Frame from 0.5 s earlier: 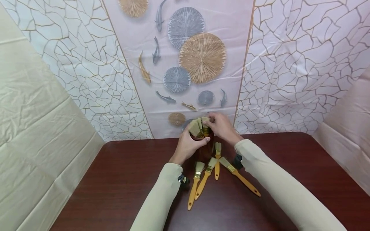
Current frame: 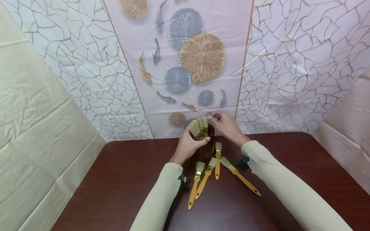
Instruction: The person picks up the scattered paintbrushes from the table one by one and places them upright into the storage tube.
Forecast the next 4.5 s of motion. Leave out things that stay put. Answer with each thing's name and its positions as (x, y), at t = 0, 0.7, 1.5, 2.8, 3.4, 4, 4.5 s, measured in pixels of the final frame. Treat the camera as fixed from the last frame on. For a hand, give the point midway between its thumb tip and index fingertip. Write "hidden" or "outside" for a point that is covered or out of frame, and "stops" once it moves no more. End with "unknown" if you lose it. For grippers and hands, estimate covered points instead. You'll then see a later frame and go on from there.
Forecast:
yellow-handled paintbrush: (240, 176) (240, 176) (240, 176) (238, 171) (230, 122) (213, 113) (211, 121)
right hand: (212, 118) (234, 141) (238, 166) (233, 162) (231, 114) (216, 105) (214, 112)

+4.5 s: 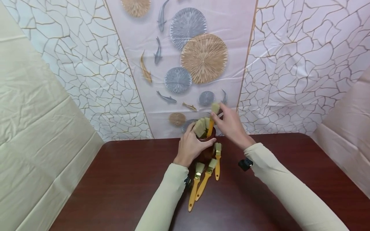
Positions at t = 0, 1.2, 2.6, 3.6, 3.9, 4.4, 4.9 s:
yellow-handled paintbrush: (212, 122) (209, 129) stops
yellow-handled paintbrush: (218, 162) (218, 162) (225, 158) (231, 135) (231, 131) (226, 121) (220, 113)
right hand: (215, 113) (227, 129) (227, 154) (231, 124) (232, 119) (226, 110) (221, 102)

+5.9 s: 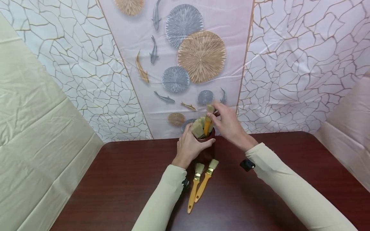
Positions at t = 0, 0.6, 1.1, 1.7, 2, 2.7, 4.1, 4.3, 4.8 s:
yellow-handled paintbrush: (206, 180) (206, 180) (206, 180) (206, 180) (205, 181) (216, 181) (235, 178) stops
right hand: (210, 113) (207, 122) (214, 120) (215, 156) (210, 177) (218, 181) (232, 167) (232, 170) (231, 171)

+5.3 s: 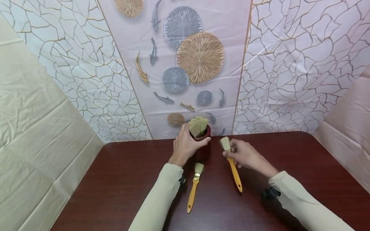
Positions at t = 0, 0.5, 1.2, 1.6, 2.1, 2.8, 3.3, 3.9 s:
yellow-handled paintbrush: (232, 164) (225, 133) (209, 116) (208, 119) (205, 122) (205, 130) stops
right hand: (229, 153) (225, 122) (211, 106) (209, 108) (207, 114) (212, 125) (222, 138) (206, 180)

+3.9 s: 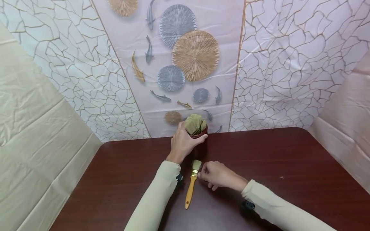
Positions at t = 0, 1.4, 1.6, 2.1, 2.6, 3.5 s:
yellow-handled paintbrush: (192, 184) (213, 179) (214, 165) (203, 115) (200, 126) (202, 128)
right hand: (204, 177) (209, 168) (211, 153) (204, 107) (198, 118) (203, 127)

